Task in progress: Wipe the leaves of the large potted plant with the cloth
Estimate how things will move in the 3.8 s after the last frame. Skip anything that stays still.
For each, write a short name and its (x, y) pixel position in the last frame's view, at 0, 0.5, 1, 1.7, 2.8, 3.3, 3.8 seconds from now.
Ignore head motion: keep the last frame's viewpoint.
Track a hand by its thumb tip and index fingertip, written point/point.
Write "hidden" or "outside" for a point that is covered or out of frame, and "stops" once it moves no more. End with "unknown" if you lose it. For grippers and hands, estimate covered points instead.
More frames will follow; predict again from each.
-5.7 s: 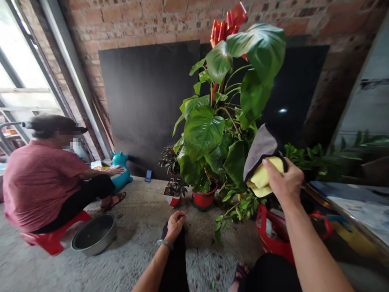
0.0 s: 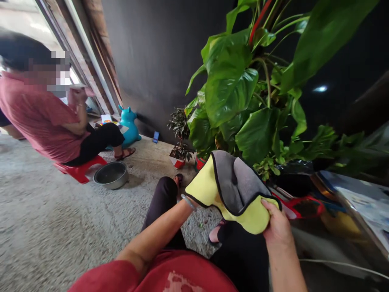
grey and yellow cloth: (232, 191) (230, 190) (225, 197) (242, 177) (238, 165) (230, 178) (227, 178)
right hand: (257, 199)/(260, 198) (238, 198)/(237, 198) (236, 202)/(236, 197) (245, 189)/(248, 186) (241, 165)/(250, 163) (235, 176)/(239, 172) (236, 170)/(237, 168)

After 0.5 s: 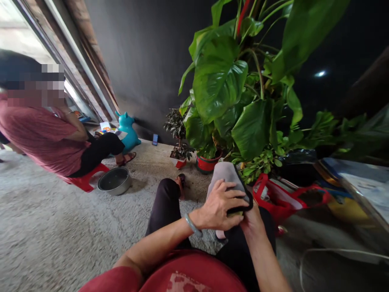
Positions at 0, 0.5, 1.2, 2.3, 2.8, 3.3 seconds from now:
grey and yellow cloth: (230, 187) (226, 194) (242, 173) (236, 161) (230, 175) (226, 175)
left hand: (245, 220)/(253, 212) (232, 209)/(228, 195) (222, 187)/(219, 170) (193, 147)/(202, 145) (193, 146)/(203, 146) (197, 147)/(205, 148)
right hand: (238, 194)/(237, 194) (236, 198)/(236, 193) (245, 184)/(248, 181) (239, 161)/(249, 158) (234, 172)/(239, 168) (234, 166)/(235, 164)

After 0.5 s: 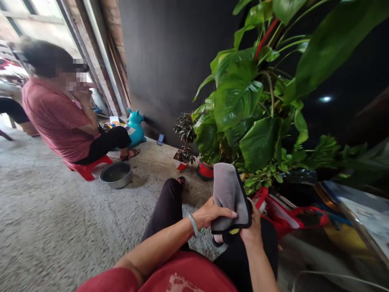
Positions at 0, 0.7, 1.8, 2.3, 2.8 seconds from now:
grey and yellow cloth: (230, 199) (246, 181) (243, 169) (235, 181) (232, 181)
left hand: (235, 212)/(231, 200) (226, 192)/(224, 176) (201, 151)/(209, 150) (202, 150)/(210, 151) (205, 151)/(212, 153)
right hand: (240, 204)/(240, 199) (249, 192)/(251, 190) (246, 169)/(254, 168) (240, 179)/(244, 176) (241, 173)/(241, 171)

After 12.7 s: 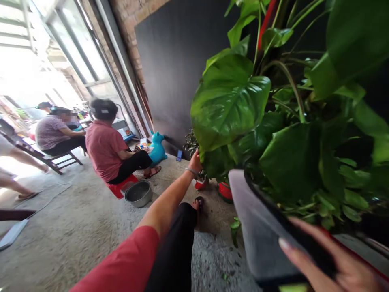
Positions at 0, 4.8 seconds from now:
grey and yellow cloth: (270, 235) (240, 176)
left hand: (199, 152)/(207, 154) (220, 149)/(223, 151)
right hand: (279, 220)/(279, 203) (268, 185)/(257, 168)

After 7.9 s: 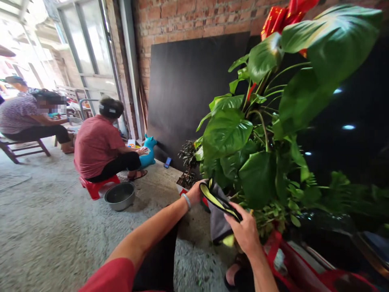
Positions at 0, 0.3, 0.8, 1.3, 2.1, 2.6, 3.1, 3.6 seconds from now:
grey and yellow cloth: (220, 211) (227, 201) (236, 210) (241, 188) (262, 98) (267, 126) (246, 184) (238, 186)
right hand: (229, 209)/(227, 201) (229, 217)/(235, 197) (261, 208)/(267, 210) (262, 206)/(263, 204) (264, 205)/(261, 199) (260, 205)/(260, 201) (260, 209)/(260, 207) (286, 202)/(273, 199)

